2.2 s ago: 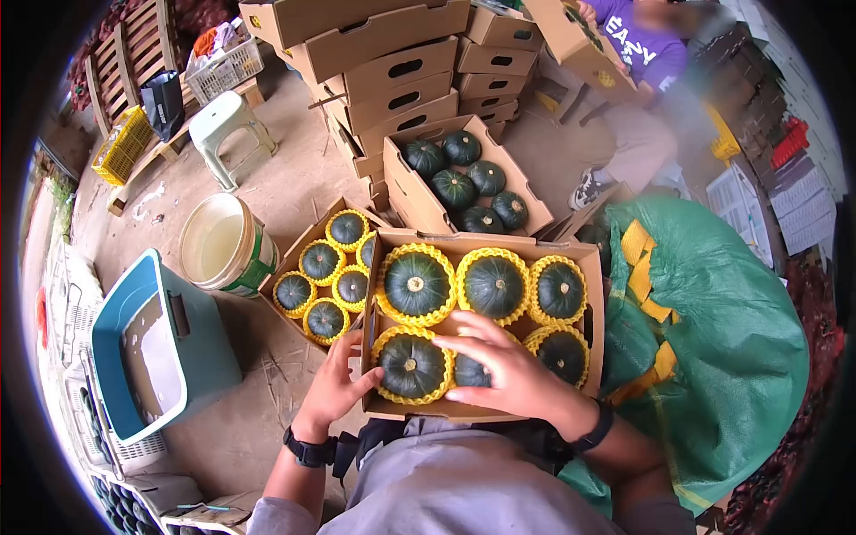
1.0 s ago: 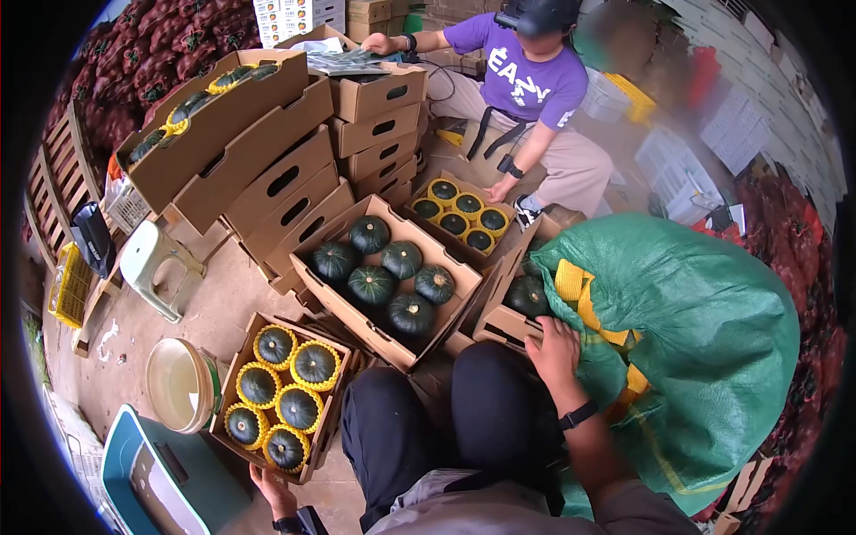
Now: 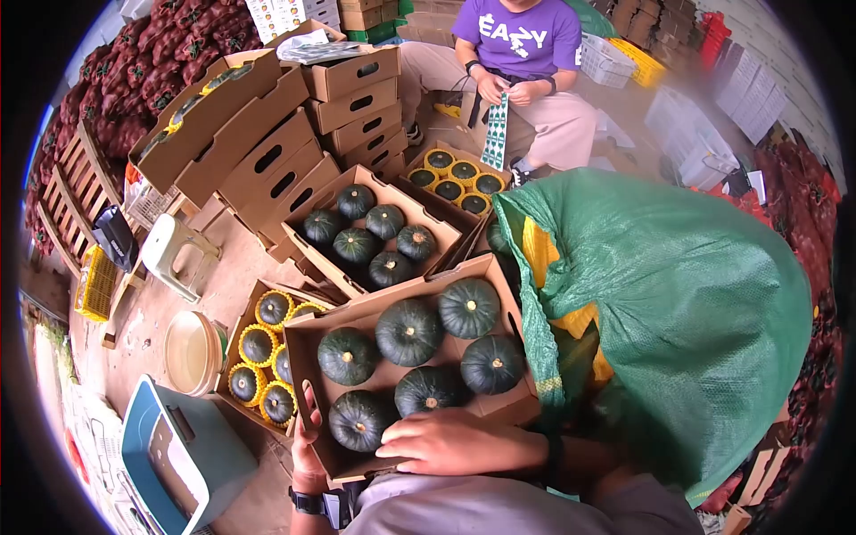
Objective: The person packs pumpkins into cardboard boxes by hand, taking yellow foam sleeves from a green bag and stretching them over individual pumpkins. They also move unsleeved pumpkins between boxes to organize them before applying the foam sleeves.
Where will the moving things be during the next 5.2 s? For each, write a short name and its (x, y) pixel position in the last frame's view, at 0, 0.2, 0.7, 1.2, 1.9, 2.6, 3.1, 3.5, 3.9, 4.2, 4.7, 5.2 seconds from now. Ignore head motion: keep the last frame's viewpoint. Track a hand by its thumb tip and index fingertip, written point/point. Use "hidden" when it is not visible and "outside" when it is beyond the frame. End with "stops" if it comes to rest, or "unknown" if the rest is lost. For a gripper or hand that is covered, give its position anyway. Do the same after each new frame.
cardboard box of pumpkins: (408, 368) (385, 371) (402, 362) (406, 357) (386, 355) stops
yellow foam sleeve: hidden hidden hidden hidden hidden (393, 385) (389, 426) (426, 435) (445, 375) (381, 393) (398, 374) (401, 474)
yellow foam sleeve: hidden hidden hidden hidden (563, 365) (335, 341) stops
left hand: (313, 435)/(313, 392) (289, 432)/(288, 393) (302, 423)/(299, 380) (307, 414)/(305, 374) (271, 432)/(248, 378) (371, 422)/(337, 367) (378, 432)/(378, 391) (431, 466)/(405, 439) (421, 427)/(430, 398) (375, 397)/(394, 407) (363, 413)/(359, 391) (367, 444)/(366, 450)
right hand: (405, 463)/(389, 452) (556, 336)/(554, 348) (604, 211)/(618, 209) (538, 319)/(561, 286) (546, 419)/(524, 321) (430, 405)/(414, 363) (411, 439)/(406, 414) (450, 404)/(429, 390) (454, 338)/(418, 320) (425, 347)/(386, 330) (432, 369)/(413, 339) (425, 436)/(424, 444)

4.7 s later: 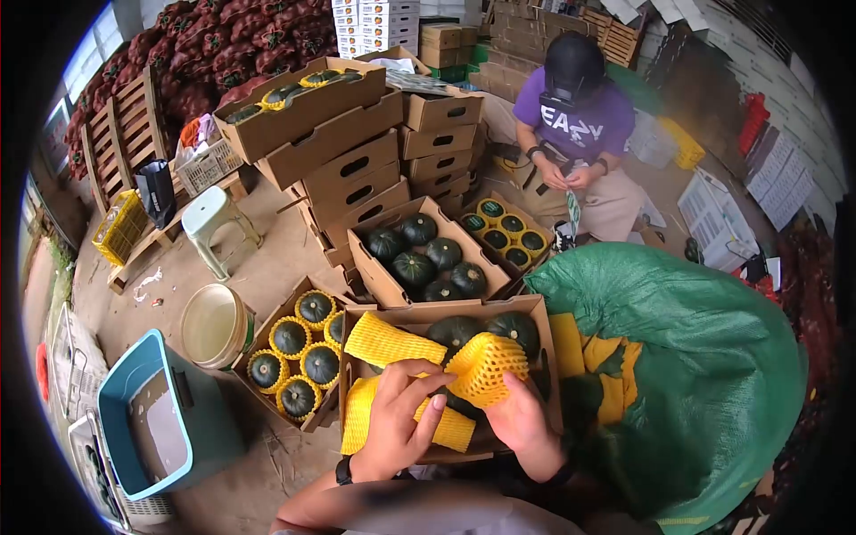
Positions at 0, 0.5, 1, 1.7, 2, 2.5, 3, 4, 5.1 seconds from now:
dark green pumpkin: (532, 385) (532, 385) (519, 399) (508, 417) (488, 392) (491, 408) (510, 401) (523, 408) (523, 408)
dark green pumpkin: (512, 334) (512, 334) (512, 334) (512, 334) (512, 334) (512, 334) (512, 334) (512, 334) (519, 361)
yellow foam sleeve: (487, 369) (469, 460) (515, 401) (506, 430) (488, 390) (479, 405) (501, 397) (530, 410) (530, 410)
yellow foam sleeve: (445, 425) (445, 425) (445, 425) (445, 425) (445, 425) (445, 425) (469, 426) (531, 383) (521, 361)
left hand: (447, 401)/(446, 382) (444, 430)/(435, 438) (515, 377)/(505, 369) (477, 361)/(494, 358) (461, 362)/(456, 338) (458, 414)/(472, 365) (436, 433)/(451, 416) (498, 393)/(505, 392) (515, 339)/(507, 318)
right hand: (504, 375)/(488, 349) (491, 431)/(482, 441) (526, 399)/(543, 377) (561, 382)/(532, 393) (502, 401)/(517, 354) (472, 456)/(484, 378) (493, 430)/(492, 390) (560, 346)/(565, 334) (543, 366)/(553, 336)

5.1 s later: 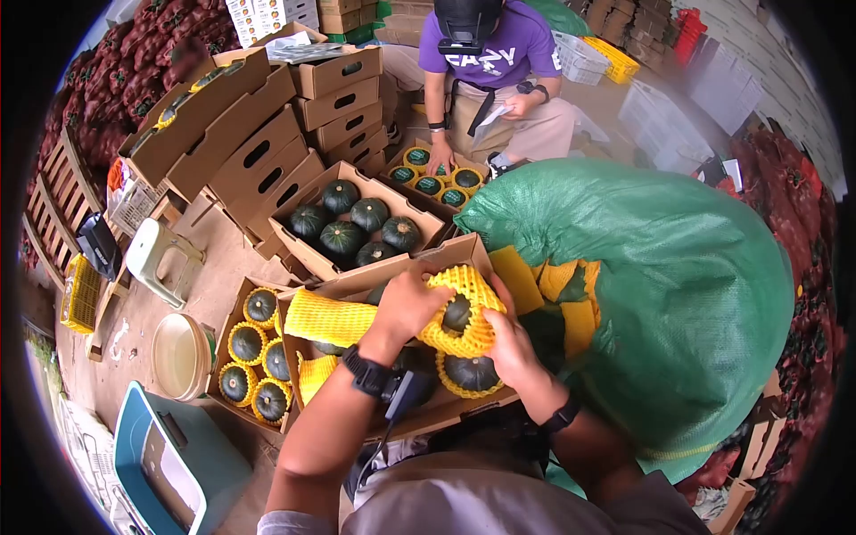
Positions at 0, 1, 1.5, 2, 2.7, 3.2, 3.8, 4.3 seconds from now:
dark green pumpkin: (459, 312) (431, 354) (450, 308) (443, 288) (451, 291) stops
dark green pumpkin: (415, 379) (415, 379) (415, 379) (415, 379) (415, 379) (415, 379) (415, 379) (397, 372)
yellow foam sleeve: (461, 310) (431, 352) (450, 308) (434, 287) (451, 290) stops
yellow foam sleeve: (329, 320) (329, 320) (329, 320) (336, 308) (384, 337) (419, 360) (366, 418) (316, 381)
left hand: (446, 289)/(436, 267) (382, 331)/(394, 313) (398, 360)/(388, 308) (311, 324)/(318, 293) (408, 365)/(354, 325) (359, 369)/(366, 330) (228, 429)/(343, 368) (306, 420)/(304, 345)
right hand: (485, 311)/(491, 276) (455, 349)/(459, 305) (463, 312)/(456, 255) (440, 325)/(419, 279) (402, 345)/(405, 318) (461, 334)/(416, 324) (378, 412)/(371, 408) (408, 404)/(385, 342)

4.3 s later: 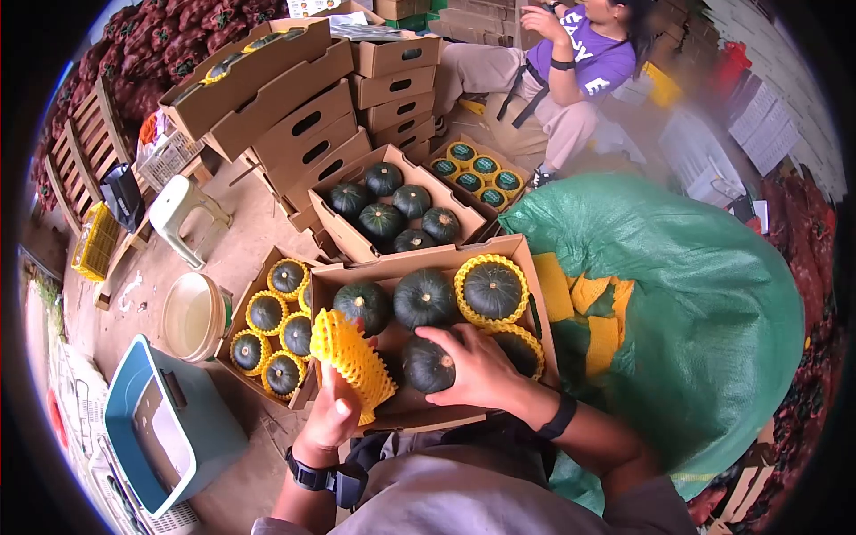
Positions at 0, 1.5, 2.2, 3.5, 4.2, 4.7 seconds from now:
dark green pumpkin: (431, 362) (414, 370) (426, 377) hidden (436, 385) (436, 385)
dark green pumpkin: (425, 300) (425, 300) (425, 300) (425, 300) (429, 309) (428, 367)
yellow foam sleeve: (352, 361) (403, 366) (424, 378) hidden (437, 389) (437, 389)
yellow foam sleeve: (372, 358) (372, 358) (334, 387) (433, 366) (427, 313) (418, 355)
left hand: (340, 402)/(341, 323) (374, 354)/(411, 336) (319, 390)/(326, 374) (417, 405)/(409, 397) (414, 286)/(403, 272) (370, 318)/(390, 296)
right hand: (436, 396)/(423, 330) (406, 413)/(413, 319) (421, 407)/(407, 362) (510, 311)/(474, 303) (447, 312)/(449, 283) (473, 309)/(438, 321)

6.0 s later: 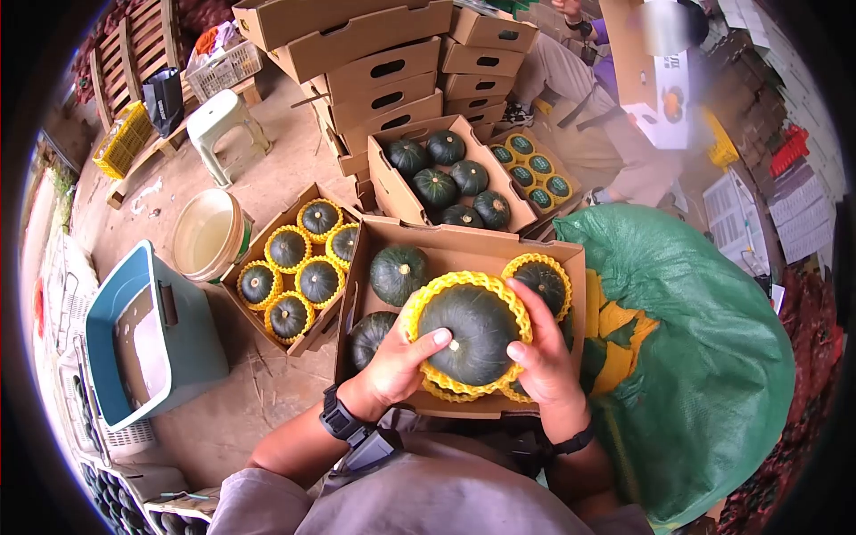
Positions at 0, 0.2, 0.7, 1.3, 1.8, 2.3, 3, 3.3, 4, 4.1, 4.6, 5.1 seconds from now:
dark green pumpkin: (467, 334) (464, 325) (473, 310) (459, 281) stops
dark green pumpkin: (399, 274) (399, 274) (399, 274) (399, 274) (399, 274) (399, 274) (399, 274) (399, 274) (399, 274) (399, 274) (411, 321) (449, 340)
yellow foam sleeve: (467, 332) (464, 321) (476, 310) (456, 281) (462, 276) stops
yellow foam sleeve: hidden hidden hidden hidden hidden (481, 396) (469, 395) (519, 356) (438, 378) (432, 349) (412, 313) (449, 357)
yellow foam sleeve: hidden hidden hidden hidden (576, 293) (463, 315) (526, 314) stops
left hand: (449, 332)/(450, 291) (462, 331)/(431, 273) (434, 282)/(445, 268) (418, 302)/(411, 271) (460, 373)/(464, 324) (486, 334)/(500, 309) (470, 405)/(441, 378) (480, 373)/(494, 351) (379, 372)/(415, 356) (398, 364)/(410, 316) (395, 302)/(414, 257) (406, 286)/(434, 273)
right hand: (508, 349)/(506, 280) (484, 345)/(504, 278) (477, 353)/(493, 250) (465, 323)/(453, 269) (577, 300)/(598, 293) (520, 400)/(513, 364) (453, 397)/(451, 369) (540, 340)/(553, 311) (481, 326)/(471, 331) (477, 322)/(469, 320) (451, 307)/(440, 271) (513, 290)/(490, 293)

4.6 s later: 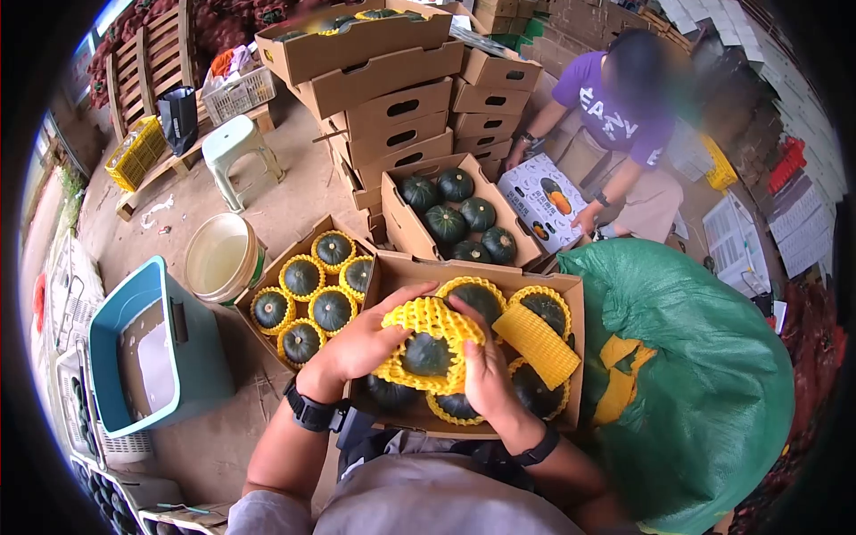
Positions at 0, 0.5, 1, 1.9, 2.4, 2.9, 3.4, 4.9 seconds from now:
dark green pumpkin: (428, 348) (463, 365) (426, 369) (400, 304) stops
dark green pumpkin: (392, 389) (392, 389) (392, 389) (392, 389) (392, 389) (392, 389) (392, 389) (444, 393)
yellow foam sleeve: (428, 341) (463, 381) (426, 369) (399, 304) stops
yellow foam sleeve: (536, 344) (536, 344) (536, 344) (536, 344) (472, 413) (522, 358) (489, 387) (441, 387)
left hand: (416, 330)/(433, 290) (426, 316)/(449, 304) (357, 366)/(417, 318) (361, 333)/(351, 341) (465, 399)/(472, 385) (524, 429)/(512, 355) (446, 413)/(459, 391) (401, 358)/(431, 340)
right hand: (466, 335)/(456, 303) (521, 319)/(500, 323) (454, 367)/(453, 303) (397, 331)/(393, 269) (494, 400)/(494, 368) (510, 371)/(525, 351) (536, 386)/(498, 347) (489, 350)/(477, 351)

